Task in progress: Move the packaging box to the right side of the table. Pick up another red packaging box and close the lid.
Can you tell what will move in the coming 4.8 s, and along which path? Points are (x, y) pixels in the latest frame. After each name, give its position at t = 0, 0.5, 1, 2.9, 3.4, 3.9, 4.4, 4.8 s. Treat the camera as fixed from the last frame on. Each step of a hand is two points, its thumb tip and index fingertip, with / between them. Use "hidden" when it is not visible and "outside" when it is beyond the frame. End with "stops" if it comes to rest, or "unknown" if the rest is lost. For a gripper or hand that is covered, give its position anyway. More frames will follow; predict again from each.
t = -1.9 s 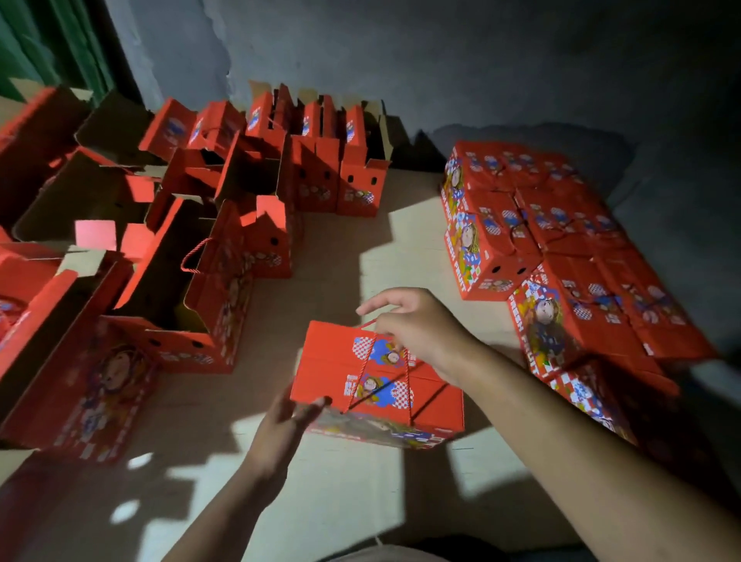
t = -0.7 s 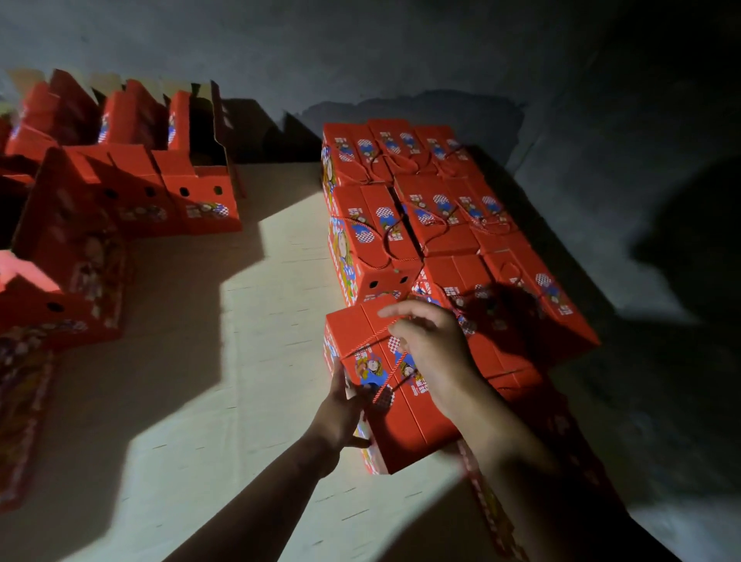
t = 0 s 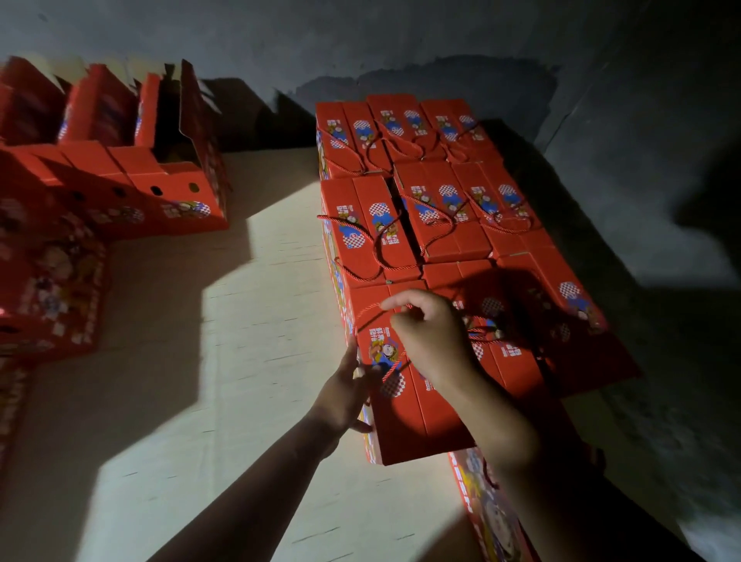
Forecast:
red fruit gift box with rope handles: (405, 371) (414, 352) stops
red fruit gift box with rope handles: (182, 159) (182, 159) (182, 159) (255, 316) (251, 428) (241, 459) (212, 536) (221, 539)
left hand: (384, 364)/(358, 329) (288, 399)/(272, 371) unknown
right hand: (400, 320)/(381, 308) (306, 346)/(307, 322) unknown

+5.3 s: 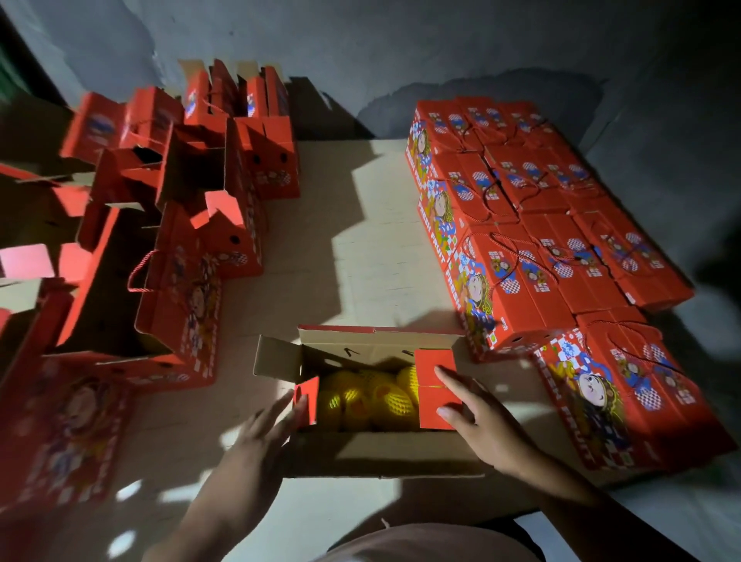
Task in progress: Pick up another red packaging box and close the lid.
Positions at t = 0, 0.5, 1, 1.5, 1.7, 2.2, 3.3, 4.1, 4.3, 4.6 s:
left hand: (289, 440)/(304, 392) (303, 417)/(302, 390) (309, 419)/(321, 373) (311, 429)/(318, 379) (311, 400)/(304, 351) (328, 442)/(328, 374) (308, 394)/(316, 387) (321, 399)/(317, 353) (335, 389)/(326, 350) (337, 377)/(341, 340)
right hand: (441, 410)/(436, 367) (439, 411)/(435, 369) (447, 408)/(433, 372) (454, 431)/(445, 383) (445, 401)/(452, 361) (435, 437)/(443, 377) (439, 398)/(447, 363) (427, 389)/(442, 350) (421, 383)/(426, 349) (419, 379)/(416, 340)

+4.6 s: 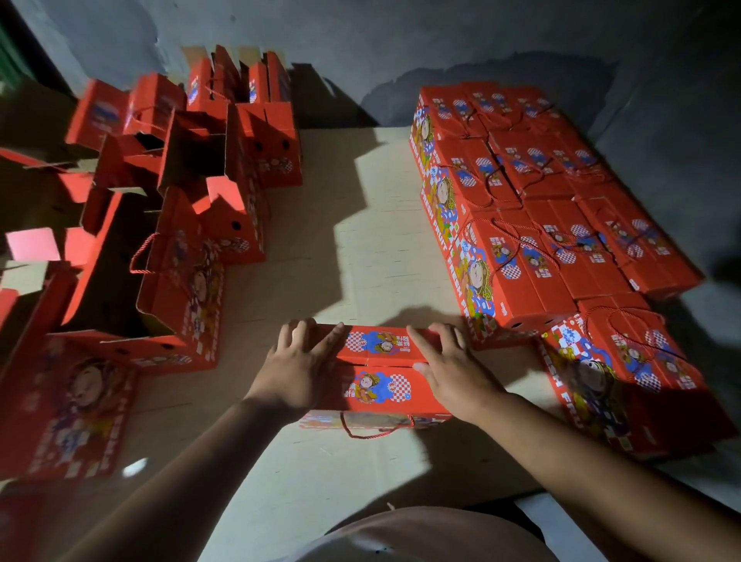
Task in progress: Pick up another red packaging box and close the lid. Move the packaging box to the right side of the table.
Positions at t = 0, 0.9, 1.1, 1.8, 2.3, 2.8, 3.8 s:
red fruit gift box with rope handles: (375, 374) (370, 375) (370, 376) (377, 375) (374, 374) (418, 375) (593, 390)
left hand: (335, 358)/(339, 322) (334, 393)/(311, 341) (330, 389)/(310, 342) (334, 437)/(301, 365) (333, 415)/(299, 357) (362, 397)/(340, 338) (572, 378)/(535, 353)
right hand: (416, 362)/(414, 324) (403, 431)/(427, 340) (412, 431)/(430, 344) (373, 335)/(377, 316) (371, 341)/(350, 327) (424, 337)/(405, 322) (620, 339)/(610, 325)

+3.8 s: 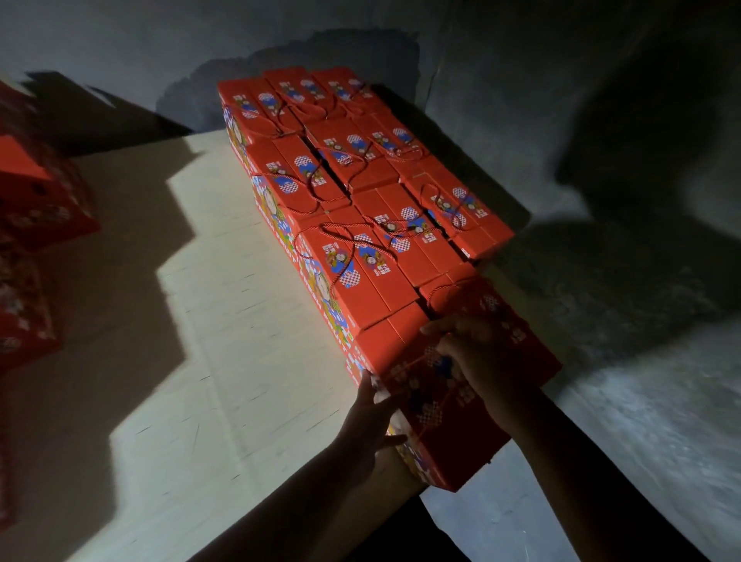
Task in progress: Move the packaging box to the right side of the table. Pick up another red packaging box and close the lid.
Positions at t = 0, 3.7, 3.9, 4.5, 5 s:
red fruit gift box with rope handles: (431, 394) hidden hidden (426, 372) (426, 372)
red fruit gift box with rope handles: hidden hidden hidden (162, 485) (143, 536)

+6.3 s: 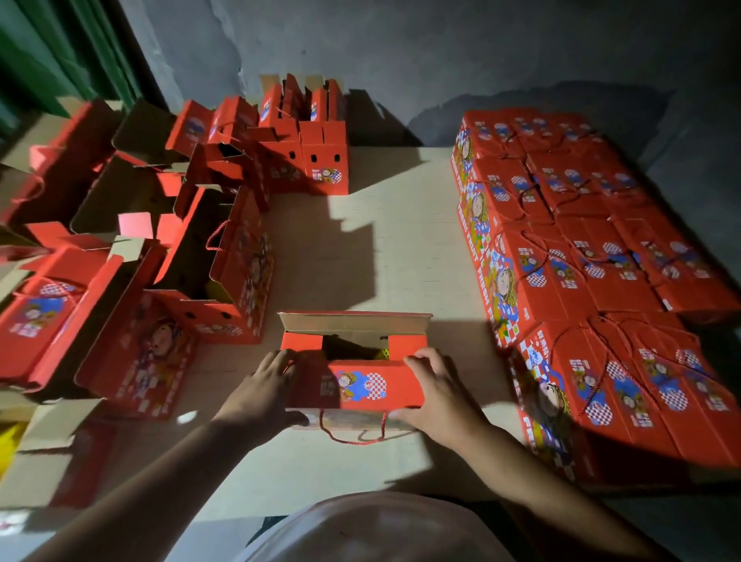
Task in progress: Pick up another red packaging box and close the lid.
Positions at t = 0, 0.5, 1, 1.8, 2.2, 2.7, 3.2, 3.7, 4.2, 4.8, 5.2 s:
left hand: (309, 419)/(306, 357) (304, 414)/(310, 366) (299, 383)/(306, 361) (288, 380)/(290, 341) (310, 365)/(318, 322) (330, 360)/(324, 320) (320, 357)/(310, 324) (297, 366)/(278, 340) (289, 379)/(276, 349) (296, 388)/(281, 356) (288, 381)/(276, 351)
right hand: (390, 414)/(407, 359) (399, 414)/(409, 363) (411, 391)/(410, 361) (405, 381)/(416, 360) (390, 361)/(392, 329) (389, 362)/(387, 327) (372, 406)/(396, 337) (361, 402)/(374, 345) (348, 333)/(356, 316) (365, 344)/(355, 325) (370, 339)/(389, 338)

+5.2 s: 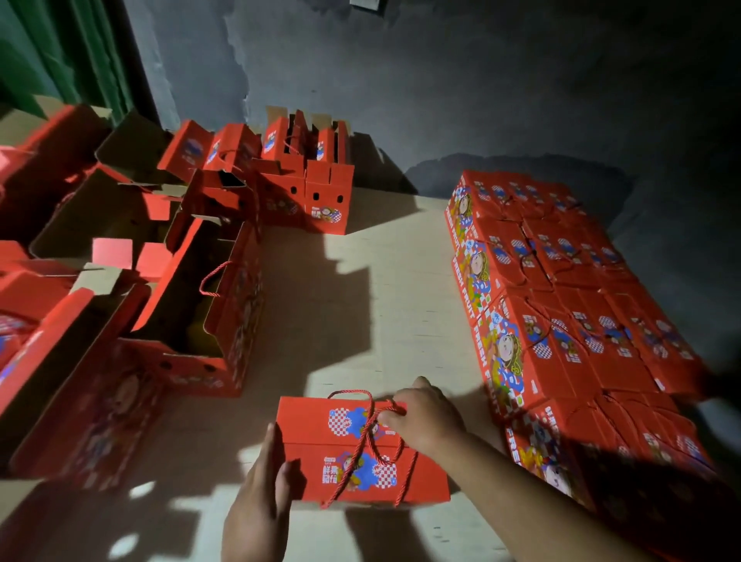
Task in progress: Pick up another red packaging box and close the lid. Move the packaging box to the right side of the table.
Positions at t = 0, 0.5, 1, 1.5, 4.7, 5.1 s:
left hand: (289, 466)/(274, 423) (288, 467)/(274, 425) (287, 465)/(271, 427) (286, 462)/(253, 429) unknown
right hand: (379, 411)/(397, 408) (341, 450)/(350, 397) (373, 418)/(363, 414) (382, 409)/(365, 378) unknown

